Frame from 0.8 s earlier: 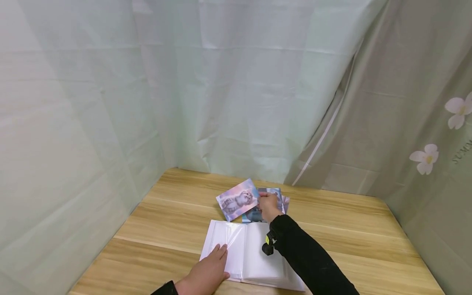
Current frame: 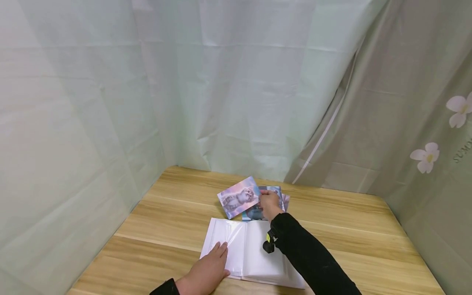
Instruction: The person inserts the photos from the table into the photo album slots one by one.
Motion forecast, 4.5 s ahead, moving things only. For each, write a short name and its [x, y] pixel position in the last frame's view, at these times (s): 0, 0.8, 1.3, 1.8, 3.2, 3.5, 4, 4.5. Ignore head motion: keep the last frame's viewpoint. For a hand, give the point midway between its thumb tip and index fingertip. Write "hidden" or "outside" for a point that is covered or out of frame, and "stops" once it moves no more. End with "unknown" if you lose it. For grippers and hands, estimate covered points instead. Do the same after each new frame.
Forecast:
pastel photo of a standing kitten: [240, 197] [238, 201] [240, 206] [239, 205] [232, 224] [231, 229] [231, 234] [231, 235]
right hand: [252, 195] [249, 196] [249, 196] [246, 192] [232, 206] [231, 210] stops

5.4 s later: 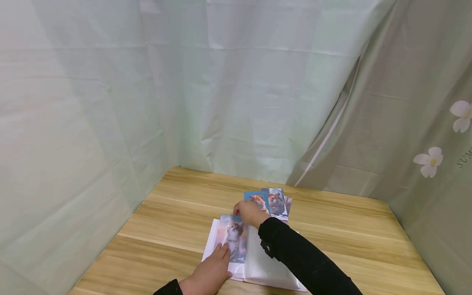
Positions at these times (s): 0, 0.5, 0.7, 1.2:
pastel photo of a standing kitten: [233, 238] [231, 246] stops

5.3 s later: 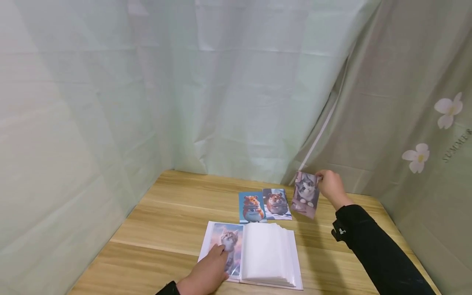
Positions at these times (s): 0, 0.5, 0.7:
left hand: [220, 267] [224, 266] [229, 263]

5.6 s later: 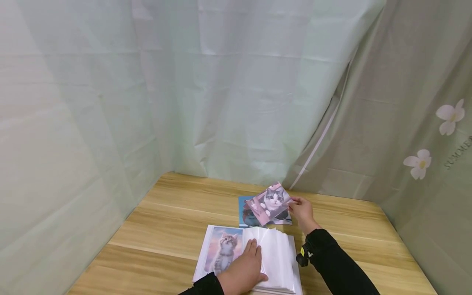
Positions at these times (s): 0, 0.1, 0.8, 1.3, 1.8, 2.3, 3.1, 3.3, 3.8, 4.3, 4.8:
mauve photo of a gray and white cat: [269, 204] [269, 204] [267, 206] [266, 206] [266, 210] [267, 213] [264, 214] [264, 215] [262, 225] [261, 231] [262, 235]
right hand: [282, 202] [282, 202] [279, 203] [278, 204] [278, 205] [276, 201] [271, 198] [269, 200] [265, 208] [264, 214] [262, 218]

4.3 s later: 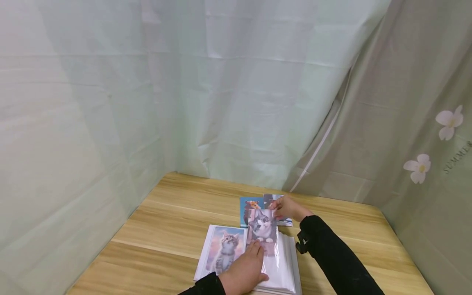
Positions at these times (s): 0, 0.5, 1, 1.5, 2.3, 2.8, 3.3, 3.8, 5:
mauve photo of a gray and white cat: [262, 231] [262, 235] [262, 236] [262, 237] [262, 243] [263, 250] [263, 253] [263, 255] [262, 249]
right hand: [265, 215] [263, 218] [256, 214] [253, 216] [253, 222] [254, 226] [253, 228] [252, 230] [262, 215]

